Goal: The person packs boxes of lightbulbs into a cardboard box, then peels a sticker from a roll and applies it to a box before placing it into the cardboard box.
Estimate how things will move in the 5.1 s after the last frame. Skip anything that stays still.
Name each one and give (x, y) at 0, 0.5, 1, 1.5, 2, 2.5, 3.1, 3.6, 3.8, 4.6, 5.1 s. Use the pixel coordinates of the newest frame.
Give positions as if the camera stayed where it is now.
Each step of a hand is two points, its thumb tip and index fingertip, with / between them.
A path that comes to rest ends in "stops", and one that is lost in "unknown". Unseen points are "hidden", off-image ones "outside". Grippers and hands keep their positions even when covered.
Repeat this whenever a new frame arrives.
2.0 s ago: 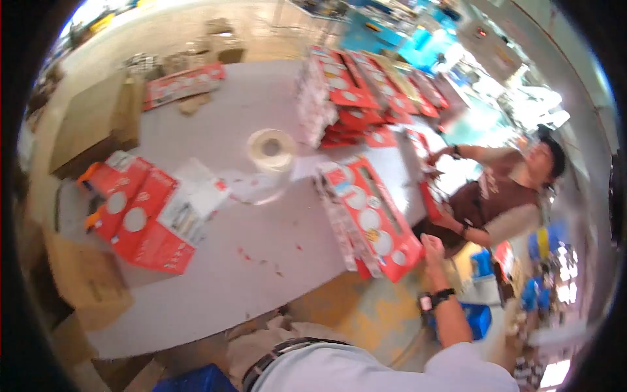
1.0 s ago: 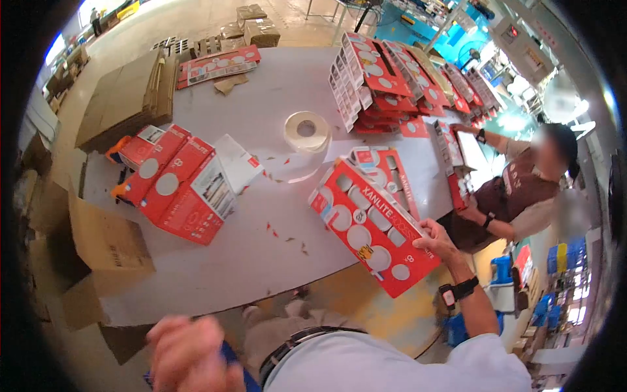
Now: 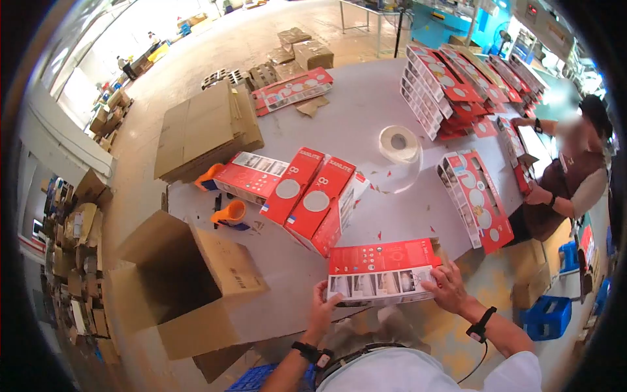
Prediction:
red lightbulb box with open end flap: (382, 271) (374, 269) (374, 269) (374, 269) (374, 269) (374, 269) (374, 269) (374, 269) (374, 269) (385, 266) (363, 264)
closed red lightbulb box: (250, 176) (250, 176) (250, 176) (250, 176) (254, 167) (242, 166) (269, 182) (236, 167) (233, 164) (233, 156) (233, 156)
closed red lightbulb box: (292, 186) (292, 186) (292, 186) (292, 186) (292, 186) (292, 186) (294, 186) (261, 170) (257, 168) (254, 160) (254, 160)
closed red lightbulb box: (325, 206) (325, 206) (325, 206) (325, 206) (325, 206) (325, 206) (333, 204) (295, 186) (290, 187) (283, 189) (283, 189)
left hand: (339, 294)/(328, 281) (315, 288)/(307, 277) (276, 253)/(274, 252) (268, 220)/(268, 222) (269, 190)/(268, 195) (275, 214)/(257, 207) (286, 235)/(270, 221) (261, 217)/(243, 207) (260, 215)/(240, 205) (342, 285)/(332, 272) (318, 288)/(307, 277)
right hand: (434, 291)/(425, 284) (390, 259)/(390, 232) (396, 252)/(394, 240) (431, 322)/(434, 320) (438, 334)/(443, 336) (449, 326)/(453, 327) (341, 224)/(340, 209) (302, 217)/(309, 200) (302, 217)/(309, 199) (447, 269)/(451, 266) (404, 264)/(407, 259)

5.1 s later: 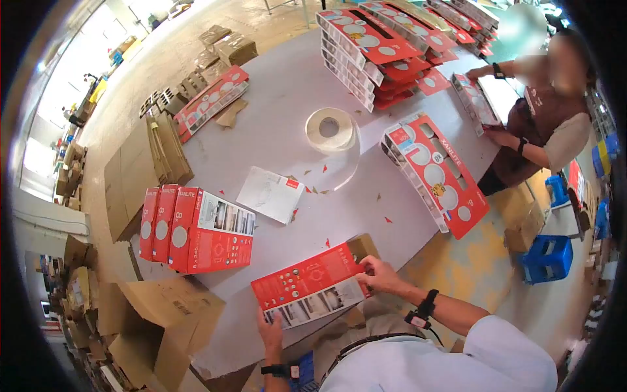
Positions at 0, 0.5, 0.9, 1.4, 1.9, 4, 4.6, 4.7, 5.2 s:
red lightbulb box with open end flap: (311, 286) (299, 287) (291, 287) (291, 283) (291, 285) hidden (367, 268) (372, 264) (355, 284)
white instruction leaflet: (270, 194) (270, 194) (265, 192) (265, 193) (267, 192) hidden (412, 285) (417, 287) (425, 288)
right hand: (358, 274)/(362, 265) (297, 206)/(305, 190) (282, 205)/(287, 180) (292, 185)/(293, 183) (290, 190)/(296, 189) unknown

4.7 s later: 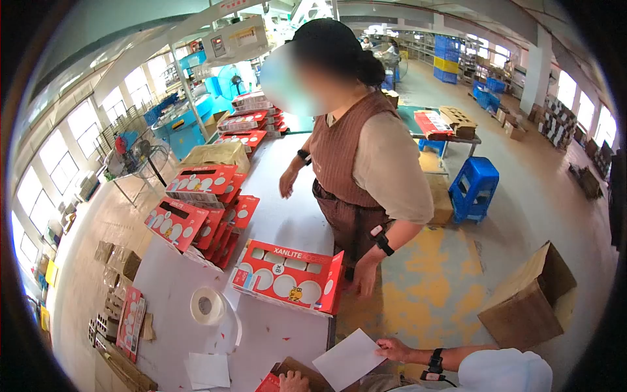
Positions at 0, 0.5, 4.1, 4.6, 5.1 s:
red lightbulb box with open end flap: (277, 380) outside hidden hidden hidden
left hand: (309, 388)/(306, 382) (302, 387)/(298, 371) unknown

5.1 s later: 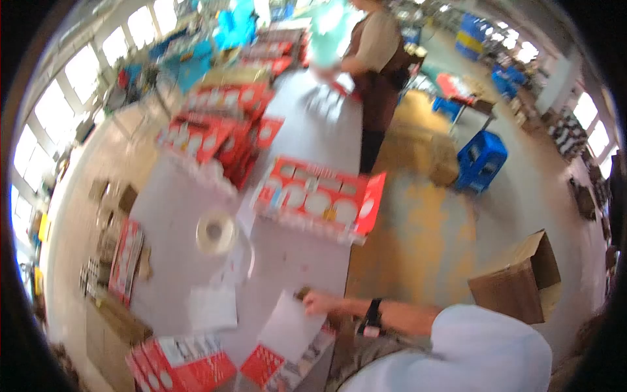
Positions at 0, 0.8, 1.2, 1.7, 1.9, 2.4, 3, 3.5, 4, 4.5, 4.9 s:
red lightbulb box with open end flap: hidden (290, 349) (289, 350) (289, 349) (289, 348) (289, 348) (287, 347) (279, 346) (263, 378) (258, 391) (254, 389)
white instruction leaflet: hidden (341, 288) (336, 299) (319, 293) (319, 303) (308, 309) hidden hidden hidden hidden hidden

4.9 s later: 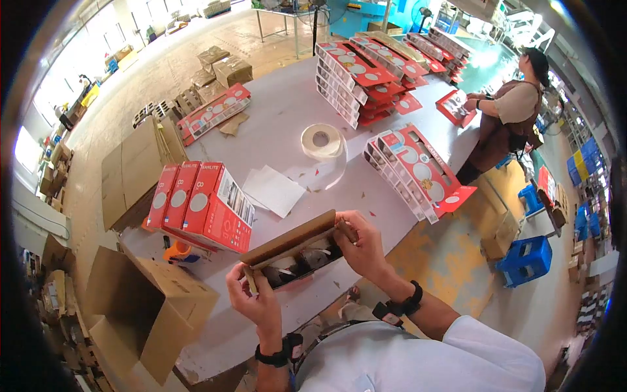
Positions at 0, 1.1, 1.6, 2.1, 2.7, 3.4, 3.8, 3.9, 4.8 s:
red lightbulb box with open end flap: (299, 255) (286, 239) (287, 241) (283, 238) (284, 237) (284, 240) (283, 239) (284, 242) (286, 243)
left hand: (255, 272)/(243, 265) (249, 246)/(241, 247) (249, 250)/(243, 249) (248, 248)/(241, 245) (267, 261)/(252, 251) (262, 268)/(248, 256) (262, 268)/(247, 253) (264, 271)/(256, 260) (287, 257)/(257, 236)
right hand: (338, 234)/(335, 219) (324, 214)/(325, 204) (319, 216)/(323, 207) (321, 214)/(320, 204) (315, 221)/(316, 207) (322, 226)/(317, 206) (321, 230)/(311, 210) (323, 234)/(313, 224) (314, 233)/(326, 209)

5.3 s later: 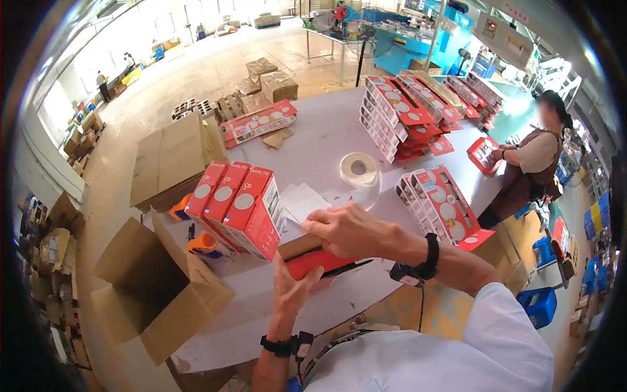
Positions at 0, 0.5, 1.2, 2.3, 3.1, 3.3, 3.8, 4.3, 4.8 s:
red lightbulb box with open end flap: (318, 258) (334, 256) (329, 251) (328, 252) (333, 258) stops
left hand: (320, 267)/(299, 244) (333, 269)/(311, 241) (322, 263)/(300, 238) (320, 267)/(308, 238) (317, 269)/(312, 256) (328, 276)/(314, 257) (312, 280)/(309, 256) (310, 272)/(308, 255) (309, 280)/(310, 258)
right hand: (327, 240)/(314, 228) (338, 237)/(337, 230) (348, 260)/(343, 231) (351, 263)/(342, 233) (359, 263)/(353, 254) (360, 267)/(354, 257) (358, 276)/(352, 256) (361, 265)/(355, 249) (364, 270)/(354, 254)

